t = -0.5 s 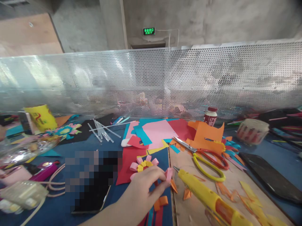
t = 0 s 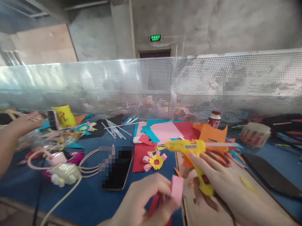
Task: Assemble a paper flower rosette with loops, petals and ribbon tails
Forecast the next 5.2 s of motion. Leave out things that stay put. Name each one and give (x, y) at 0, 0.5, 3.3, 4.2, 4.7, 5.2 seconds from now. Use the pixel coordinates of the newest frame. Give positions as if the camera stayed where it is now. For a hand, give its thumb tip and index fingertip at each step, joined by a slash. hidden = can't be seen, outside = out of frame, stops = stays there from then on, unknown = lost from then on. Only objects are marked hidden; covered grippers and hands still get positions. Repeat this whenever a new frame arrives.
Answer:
yellow hot glue gun: (191, 150) (105, 139) (112, 138) stops
pink paper loop: (177, 188) (149, 196) hidden hidden hidden (196, 188)
pink and yellow paper flower rosette: (156, 161) (156, 161) (156, 161) (156, 161) (156, 161) (164, 158)
left hand: (177, 199)/(175, 207) (153, 217)/(152, 220) (110, 155)/(109, 153) (133, 154)/(129, 158) (158, 158)/(155, 157) (166, 157)/(161, 150)
right hand: (190, 155)/(193, 169) (101, 134)/(101, 137) unknown

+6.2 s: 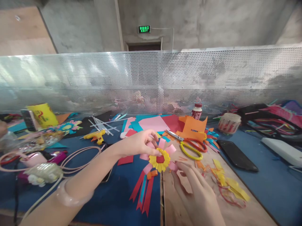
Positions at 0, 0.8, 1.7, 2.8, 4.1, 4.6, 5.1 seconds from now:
pink paper loop: (173, 166) (175, 168) (168, 166) (180, 193) (192, 211) (194, 214) (191, 210)
pink and yellow paper flower rosette: (160, 159) (162, 160) (161, 160) (166, 176) (174, 186) stops
left hand: (161, 156)/(158, 142) (163, 157)/(159, 143) (163, 162)/(160, 156) (164, 172)/(163, 175) (167, 178)/(169, 189) (170, 180)/(170, 189) (169, 181)/(170, 190)
right hand: (176, 176)/(174, 166) (176, 175)/(175, 168) (180, 179)/(180, 171) (175, 189)/(173, 183) (183, 193)/(181, 196) (185, 193)/(180, 199) (187, 192)/(183, 194)

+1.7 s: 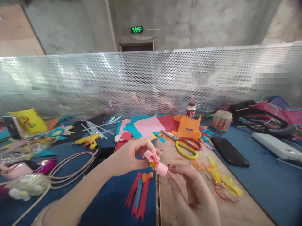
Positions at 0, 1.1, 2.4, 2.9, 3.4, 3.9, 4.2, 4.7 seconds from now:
pink paper loop: (162, 169) (174, 196) (185, 214) (187, 217) (185, 213) (187, 217) (186, 217) hidden
pink and yellow paper flower rosette: (155, 162) (160, 179) (168, 189) (169, 191) (168, 191) (170, 194) (169, 193) (168, 160)
left hand: (156, 165)/(153, 158) (157, 175)/(155, 179) (159, 181)/(161, 193) (162, 184)/(162, 194) (162, 185)/(162, 194) (163, 189)/(164, 198) (162, 191)/(164, 195) (168, 162)/(164, 154)
right hand: (174, 181)/(173, 173) (169, 192)/(165, 187) (177, 196)/(174, 200) (178, 196)/(173, 202) (181, 194)/(177, 196) (180, 198)/(176, 206) (178, 196)/(174, 202) (173, 162)/(170, 158)

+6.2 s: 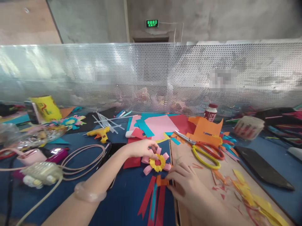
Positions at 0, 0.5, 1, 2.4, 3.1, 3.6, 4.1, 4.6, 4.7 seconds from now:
yellow hot glue gun: (100, 132) (100, 132) (100, 132) (100, 132) (100, 132) (100, 132) (99, 131) (115, 121) (124, 120)
orange paper loop: (159, 181) (159, 181) hidden (155, 171) stops
orange paper loop: (165, 182) (164, 183) (165, 172) (167, 171) stops
left hand: (160, 160)/(159, 153) (160, 157)/(157, 158) (157, 188)/(155, 187) (155, 168)/(153, 173) (155, 175)/(157, 161) (147, 160)/(149, 152) (113, 136)/(107, 138) (124, 126)/(117, 133) (131, 130)/(124, 135)
right hand: (171, 183)/(165, 183) (172, 183)/(169, 187) (171, 174)/(167, 176) (173, 176)/(168, 178) (169, 171)/(170, 173) (176, 175)/(174, 176) (179, 205)/(170, 204) (182, 177)/(173, 173) (183, 174)/(172, 169)

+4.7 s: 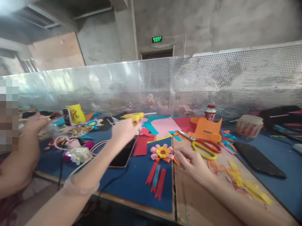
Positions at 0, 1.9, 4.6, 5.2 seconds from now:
yellow hot glue gun: (134, 117) hidden (106, 134) (106, 134)
orange paper loop: (157, 159) hidden (138, 174) (147, 164)

